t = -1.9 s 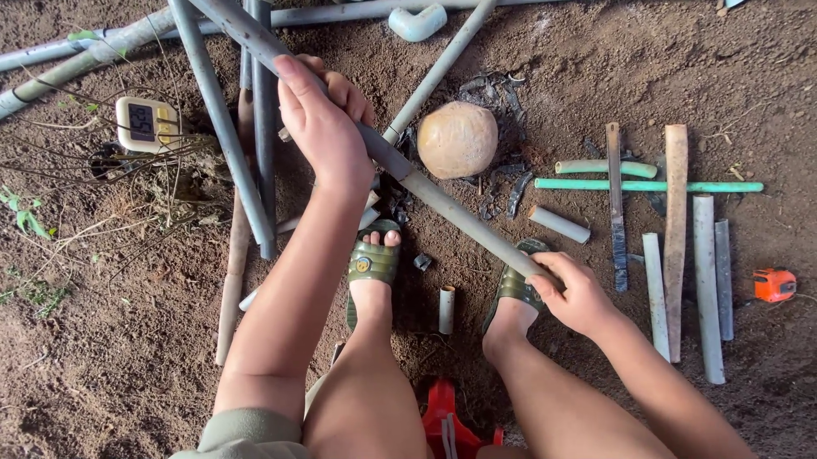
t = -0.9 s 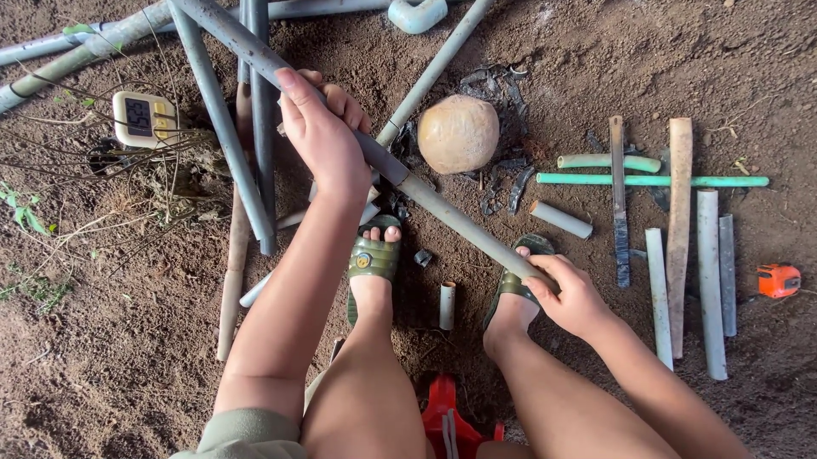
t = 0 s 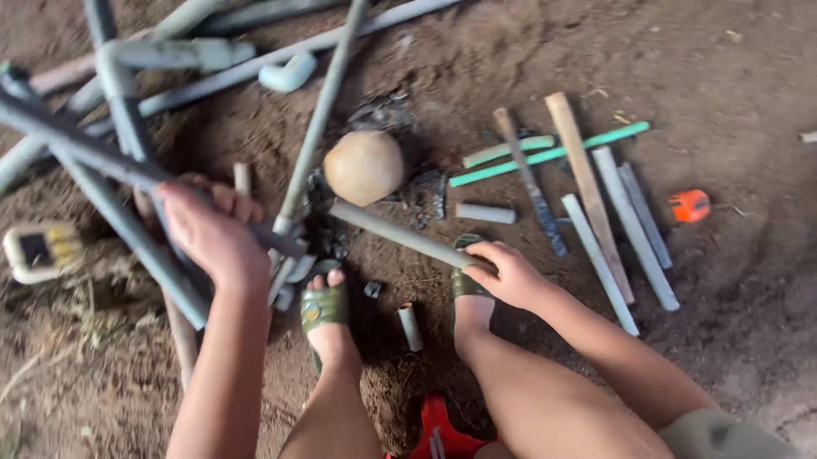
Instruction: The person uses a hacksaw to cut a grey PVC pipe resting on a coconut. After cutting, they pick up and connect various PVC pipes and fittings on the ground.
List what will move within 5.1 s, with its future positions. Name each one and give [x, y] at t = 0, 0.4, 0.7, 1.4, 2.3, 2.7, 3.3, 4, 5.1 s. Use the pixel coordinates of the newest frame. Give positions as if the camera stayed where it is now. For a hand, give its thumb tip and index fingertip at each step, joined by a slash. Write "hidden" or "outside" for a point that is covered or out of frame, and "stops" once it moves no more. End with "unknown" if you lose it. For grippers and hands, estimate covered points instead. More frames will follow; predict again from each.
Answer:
long grey PVC pipe: [51, 130] [173, 167] [196, 179] [137, 155] [77, 80] [51, 96] [9, 101] [8, 104] [59, 115]
medium pale grey PVC pipe: [440, 251] [611, 229] [633, 237] [621, 234] stops
shorter pale grey PVC pipe: [600, 264] [600, 264] [600, 264] [600, 269] [450, 280] [445, 288] [446, 275] [443, 279] [442, 287]
left hand: [160, 188]/[199, 187] [190, 229]/[245, 215] [213, 224]/[244, 213] [202, 231]/[219, 208] [210, 194]/[265, 185] [203, 208]/[259, 181] [216, 199]/[257, 175] [214, 197]/[254, 177] [219, 202]/[264, 183]
right hand: [468, 268]/[468, 250] [597, 226]/[606, 219] [623, 236]/[629, 228] [567, 227]/[577, 224] [427, 286]/[414, 265] [409, 292]/[399, 264] [414, 278]/[408, 251] stops

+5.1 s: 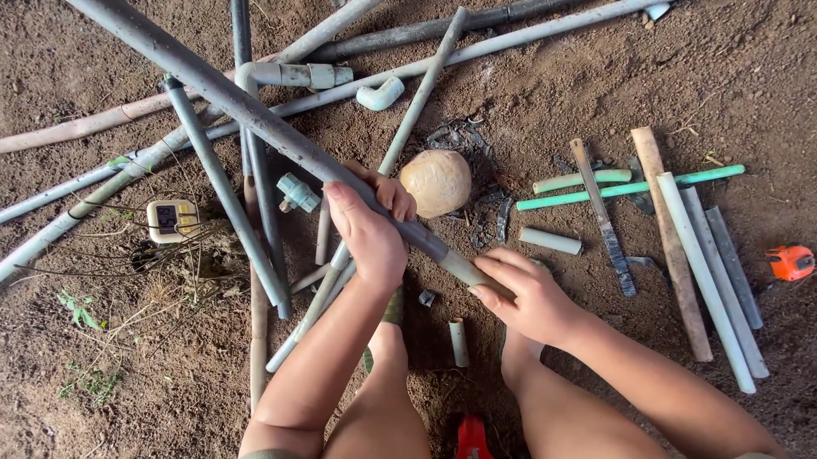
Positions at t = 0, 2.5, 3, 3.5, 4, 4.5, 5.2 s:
long grey PVC pipe: [236, 105] hidden hidden [297, 104] [211, 44] [161, 83] [167, 105]
shorter pale grey PVC pipe: [504, 293] [708, 314] stops
short dark grey PVC pipe: [734, 268] [734, 268] [734, 270] [741, 258] [492, 265] [486, 263] [477, 260]
right hand: [477, 285]/[471, 262] [724, 283]/[730, 264] [737, 304]/[742, 282] [733, 284]/[747, 274] [537, 293]/[531, 269] [525, 297]/[523, 271] [518, 297]/[517, 274]

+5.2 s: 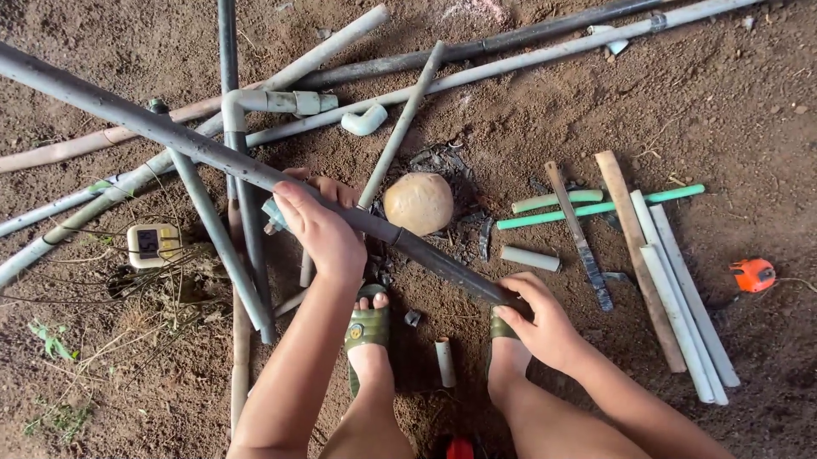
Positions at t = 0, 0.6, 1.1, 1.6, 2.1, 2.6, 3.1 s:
long grey PVC pipe: [160, 128] [180, 97] [201, 98] [177, 104] [217, 158] [251, 164] [232, 202]
short dark grey PVC pipe: [460, 274] [452, 264] [454, 260] [458, 267] [537, 251] [679, 255] [703, 278]
left hand: [279, 188]/[301, 176] [324, 186]/[348, 181] [335, 186]/[355, 181] [308, 178]/[330, 175] [276, 185]/[302, 182] [294, 239]/[287, 258] [271, 257]/[269, 274]
right hand: [499, 309]/[497, 287] [487, 301]/[488, 278] [491, 298]/[491, 277] [498, 302]/[499, 279] [565, 282]/[571, 266] [686, 288]/[694, 283] [712, 320]/[725, 306]

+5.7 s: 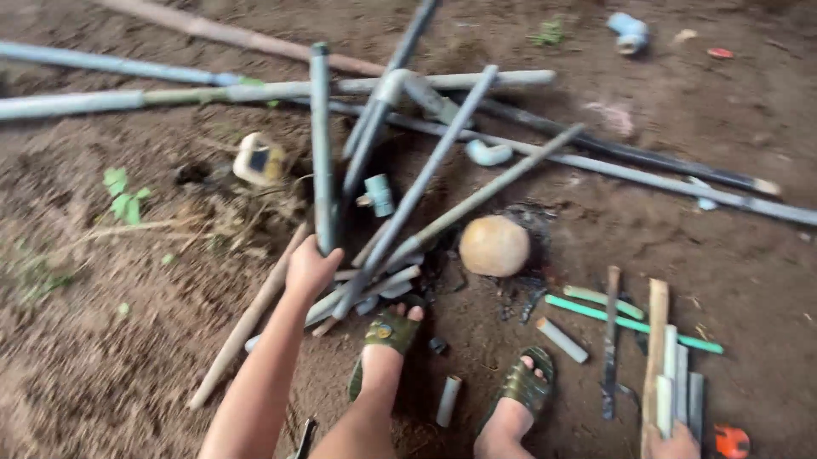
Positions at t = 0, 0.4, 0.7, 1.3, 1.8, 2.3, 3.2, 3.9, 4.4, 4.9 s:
shorter pale grey PVC pipe: [664, 427] [674, 456] [668, 458] [665, 398] [630, 389] [624, 386] [580, 401] [564, 417] [599, 398] [633, 398]
grey-green pipe with dark end cap: [322, 153] [344, 165] [379, 147] [466, 125] [520, 124] [519, 93] [491, 129] [407, 146] [413, 162] [412, 177]
dark pipe with elbow fitting: [360, 159] [360, 159] [360, 159] [360, 159] [360, 159] [360, 159] [360, 159] [360, 159] [360, 159] [347, 176]
left hand: [337, 254]/[329, 255] [368, 238]/[363, 246] [382, 248]/[381, 268] [487, 219]/[479, 227] [582, 226]/[582, 246] [615, 265]/[621, 278] [561, 275]/[554, 276] [444, 250]/[430, 255] [387, 251]/[366, 251] [325, 227]/[332, 236]
right hand: [648, 424]/[672, 418] [652, 421]/[666, 415] [648, 415]/[664, 412] [652, 379]/[665, 358] [599, 359]/[600, 328] [592, 349]/[594, 320] [547, 343]/[543, 329] [546, 390]/[546, 380] [589, 385]/[606, 378] [622, 393]/[631, 394]

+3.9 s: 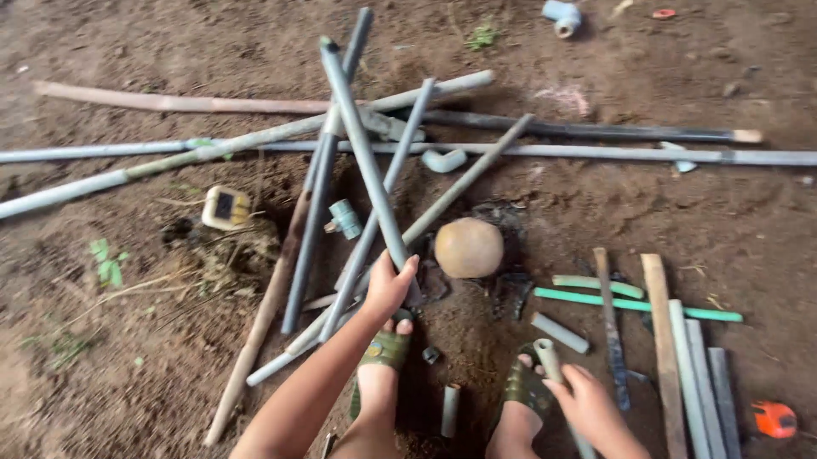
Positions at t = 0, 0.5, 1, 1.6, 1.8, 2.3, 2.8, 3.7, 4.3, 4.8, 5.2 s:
shorter pale grey PVC pipe: [569, 408] [618, 385] [659, 381] [673, 401] [673, 400] [631, 381] [593, 373] [594, 382] [567, 389] [557, 356] [553, 345]
grey-green pipe with dark end cap: [368, 166] [378, 180] [383, 193] stops
dark pipe with elbow fitting: [313, 217] [313, 217] [314, 204] [322, 205] [315, 190] [362, 190] [390, 160] [427, 190] [393, 153] [363, 149] [342, 138]
left hand: [415, 258]/[404, 264] [361, 267]/[346, 271] [303, 254]/[314, 262] [318, 270]/[304, 271] [304, 254]/[294, 259] [371, 247]/[355, 251] [412, 220]/[403, 230] [424, 221]/[438, 229] [449, 191]/[446, 210] [433, 187]/[425, 191] [434, 189]/[415, 186]
right hand: [549, 383]/[548, 373] [604, 372]/[624, 363] [646, 377]/[657, 376] [658, 396]/[666, 392] [657, 397]/[670, 384] [604, 363]/[619, 344] [566, 361]/[574, 333] [566, 368]/[575, 345] [531, 381]/[535, 340] [524, 343]/[527, 316] [526, 335]/[529, 308]

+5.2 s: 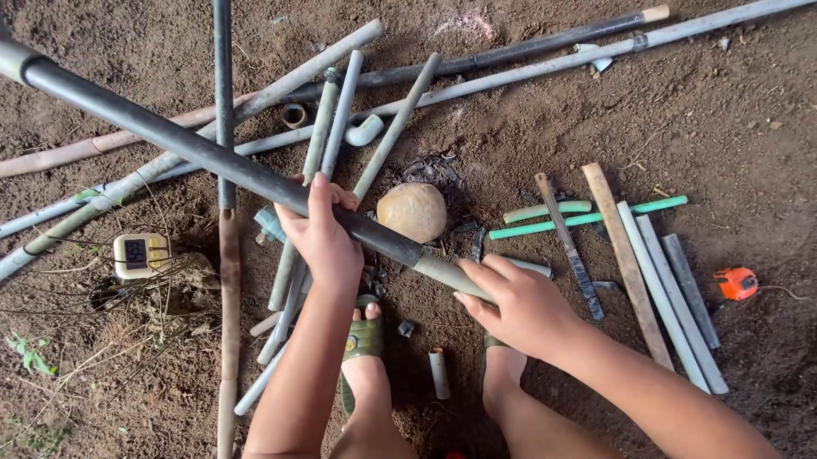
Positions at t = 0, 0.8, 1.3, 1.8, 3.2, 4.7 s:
shorter pale grey PVC pipe: [492, 296] [488, 304] [500, 319] [534, 316] [514, 321] [569, 350]
dark pipe with elbow fitting: [204, 153] [201, 151] [215, 154] [232, 212] [270, 198] [270, 198]
wooden stick with grey pipe end: [230, 255] [230, 255] [230, 255] [230, 255] [243, 256] [265, 137]
left hand: [319, 178]/[302, 180] [326, 186]/[310, 185] [327, 199]/[312, 204] [274, 265]/[267, 261] [225, 345]/[223, 337] [303, 138]/[309, 153]
right hand: [463, 295]/[460, 266] [443, 297]/[444, 268] [467, 317]/[467, 284] [510, 312]/[508, 284] [494, 326]/[497, 306] [505, 335]/[501, 296]

